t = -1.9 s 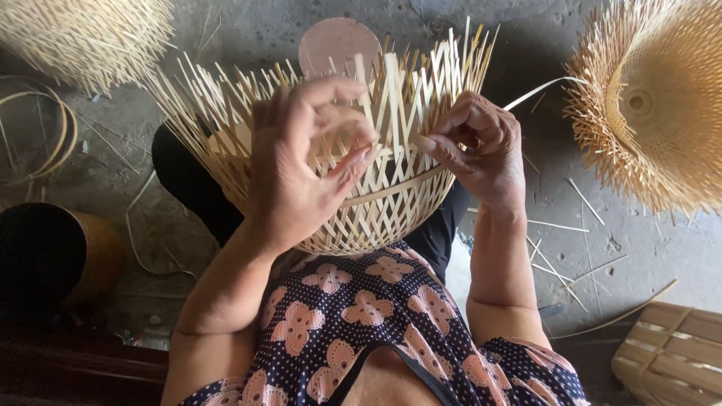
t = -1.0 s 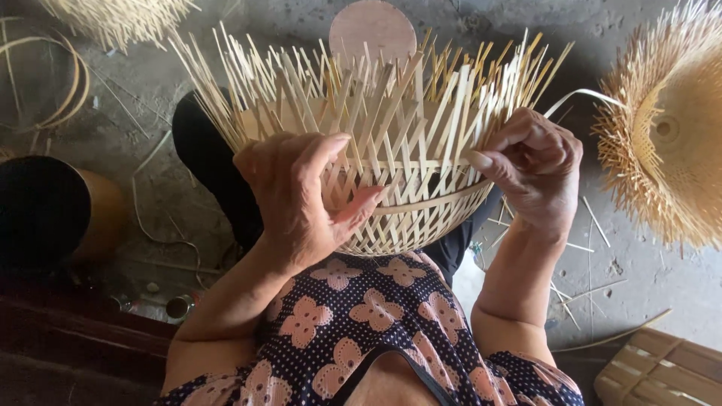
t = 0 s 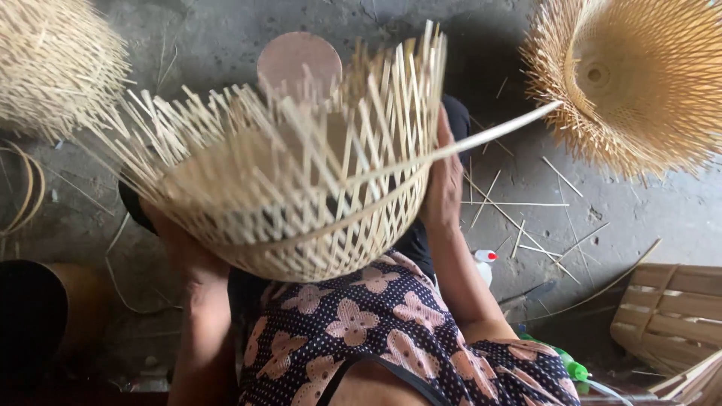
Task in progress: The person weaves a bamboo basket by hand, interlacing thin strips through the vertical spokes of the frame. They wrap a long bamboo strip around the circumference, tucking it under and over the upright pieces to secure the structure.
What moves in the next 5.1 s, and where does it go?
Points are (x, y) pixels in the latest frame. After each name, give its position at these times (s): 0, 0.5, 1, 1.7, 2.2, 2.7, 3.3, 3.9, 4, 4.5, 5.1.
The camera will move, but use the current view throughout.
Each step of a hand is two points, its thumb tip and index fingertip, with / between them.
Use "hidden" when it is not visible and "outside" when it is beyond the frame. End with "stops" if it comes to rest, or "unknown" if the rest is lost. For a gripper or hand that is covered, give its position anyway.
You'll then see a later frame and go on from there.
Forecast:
unfinished pale bamboo basket: (296, 175) (298, 160) (301, 161) (300, 155) (300, 151) (304, 155) (308, 149) (312, 147) (312, 147) (328, 153) (325, 154)
long bamboo weaving strip: (463, 144) (463, 144) (502, 164) (507, 165) (510, 188) (531, 155) (552, 145) (570, 137) (575, 146) (554, 137) (563, 138)
left hand: (155, 189)/(141, 153) (155, 197)/(133, 183) (318, 174)/(314, 157) (329, 162)/(321, 119) (330, 164)/(331, 163) (358, 168)/(342, 139) (369, 156)/(381, 148) (384, 150)/(390, 147) (384, 152)/(395, 141) (373, 154)/(374, 113) (399, 155)/(403, 113)
right hand: (445, 146)/(439, 106) (438, 126)/(449, 92) (358, 138)/(384, 119) (356, 171)/(362, 150) (355, 157)/(364, 142) (372, 158)/(378, 154) (387, 135)/(389, 109) (393, 125)/(403, 97) (375, 133)/(381, 91) (433, 146)/(436, 131) (469, 151)/(461, 143)

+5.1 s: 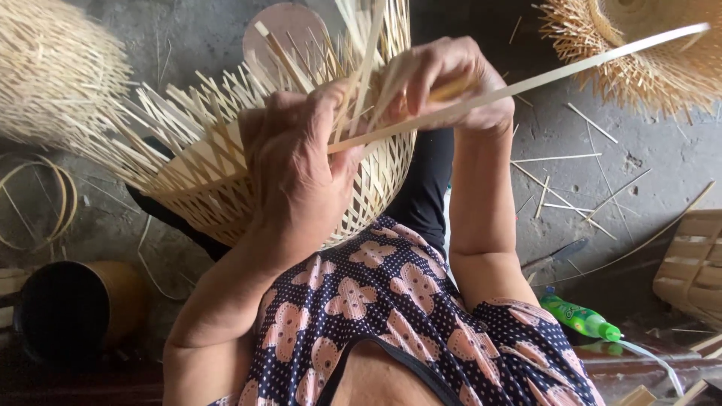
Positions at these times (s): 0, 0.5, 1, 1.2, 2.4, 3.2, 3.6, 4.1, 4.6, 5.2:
unfinished pale bamboo basket: (280, 152) (280, 153) (284, 154) (283, 156) (269, 158) (254, 161) (257, 166) stops
long bamboo weaving strip: (513, 89) (515, 91) (527, 97) (522, 89) (495, 120) (483, 120) (484, 147) (477, 154) (403, 112) (432, 13)
left hand: (364, 139)/(348, 95) (349, 146)/(323, 68) (341, 145)/(349, 117) (344, 145)/(337, 110) (326, 164)/(288, 128) (312, 162)/(252, 146) (306, 173)/(280, 170) (304, 171)/(279, 172) (291, 167)/(276, 153) (285, 154)/(262, 161)
right hand: (427, 122)/(420, 115) (360, 130)/(357, 105) (363, 106)/(341, 79) (361, 120)/(367, 113) (326, 150)/(321, 124) (304, 140)/(295, 115) (306, 159)/(301, 126) (301, 167)/(298, 139) (306, 170)/(296, 171) (353, 109)/(368, 94)

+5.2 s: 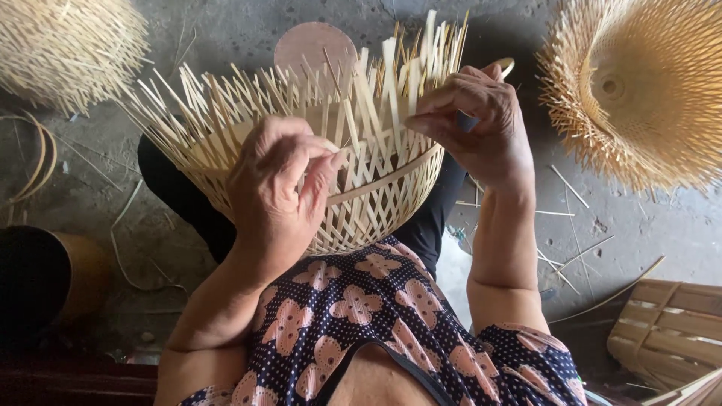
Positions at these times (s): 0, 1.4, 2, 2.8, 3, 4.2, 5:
unfinished pale bamboo basket: (314, 156) (326, 149) (334, 147) (305, 169) (307, 158) (313, 169) (300, 179)
left hand: (345, 151)/(326, 151) (361, 128)/(337, 140) (387, 126)/(357, 125) (168, 143)/(121, 119) (157, 148)/(129, 131) (273, 175)/(249, 167) (254, 167)/(240, 182)
right hand: (411, 127)/(426, 118) (410, 128)/(421, 120) (409, 134)/(423, 128) (392, 162)/(406, 164) (369, 172)/(384, 167) (393, 158)/(412, 153) (392, 155)/(411, 152)

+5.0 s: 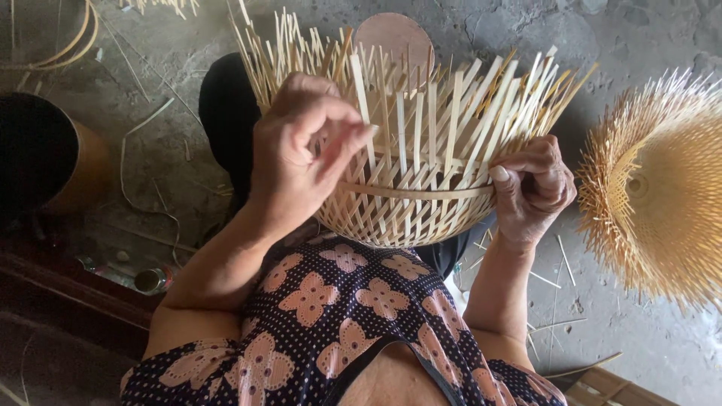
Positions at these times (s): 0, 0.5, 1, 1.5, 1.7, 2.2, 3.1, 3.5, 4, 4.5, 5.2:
unfinished pale bamboo basket: (397, 152) (401, 148) (405, 147) (408, 148) (404, 150) (406, 145) (410, 144) stops
left hand: (370, 123)/(352, 132) (371, 118)/(362, 94) (378, 127)/(364, 124) (392, 128)/(385, 103) (385, 131)/(376, 110) (398, 141)/(388, 138) (429, 137)/(426, 104) (422, 131)/(425, 116) (428, 132)/(428, 121) (422, 132)/(419, 128) (450, 136)/(445, 130)

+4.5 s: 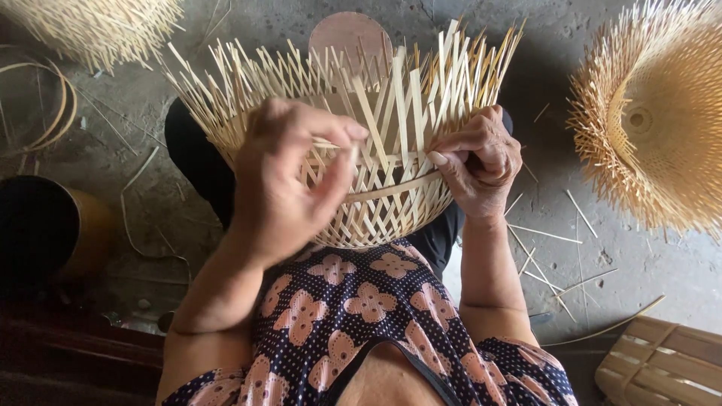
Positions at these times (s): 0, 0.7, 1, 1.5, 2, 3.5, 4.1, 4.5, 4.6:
long bamboo weaving strip: hidden hidden hidden hidden hidden (499, 150) (540, 204) (533, 198) (539, 200)
left hand: (349, 142)/(338, 141) (379, 137)/(367, 136) (398, 140)/(385, 115) (394, 144)/(387, 126) (367, 190)/(362, 166) (237, 150)/(234, 150) (369, 166)/(362, 155) (372, 177)/(360, 145) (369, 176)/(358, 148)
right hand: (423, 152)/(444, 149) (419, 155)/(439, 151) (414, 153)/(439, 152) (415, 151)/(439, 150) (420, 151)/(440, 148) (472, 138)/(478, 126) (377, 165)/(396, 139) (375, 177)/(403, 140) (370, 176)/(398, 139)

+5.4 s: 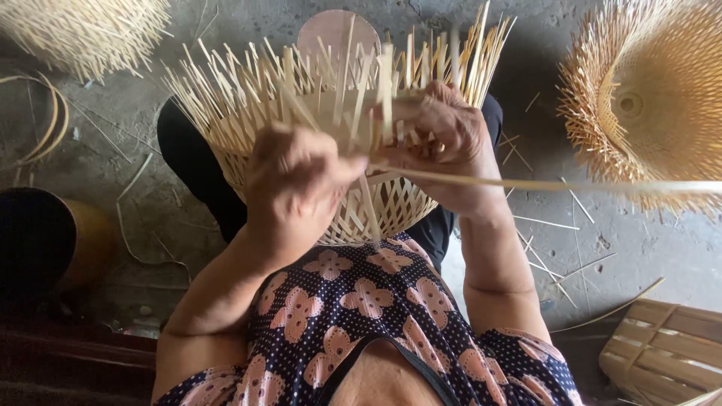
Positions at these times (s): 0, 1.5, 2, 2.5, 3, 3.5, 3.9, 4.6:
unfinished pale bamboo basket: (338, 144) (345, 141) (355, 140) (353, 139) (358, 138) (351, 143) (352, 145) (346, 145)
long bamboo weaving strip: (541, 185) (559, 154) (557, 172) (564, 176) (547, 141) (520, 162) (549, 131) (557, 152)
left hand: (361, 160)/(348, 164) (389, 164)/(388, 161) (402, 157)/(396, 151) (399, 165)/(404, 163) (405, 148)/(404, 121) (410, 159)/(405, 133) (396, 148)/(400, 93) (392, 160)/(392, 140)
right hand: (371, 168)/(381, 131) (428, 150)/(432, 149) (432, 138)/(438, 118) (389, 145)/(410, 105) (463, 155)/(468, 136) (463, 160)/(461, 154) (440, 131)/(452, 118) (415, 159)/(426, 146)

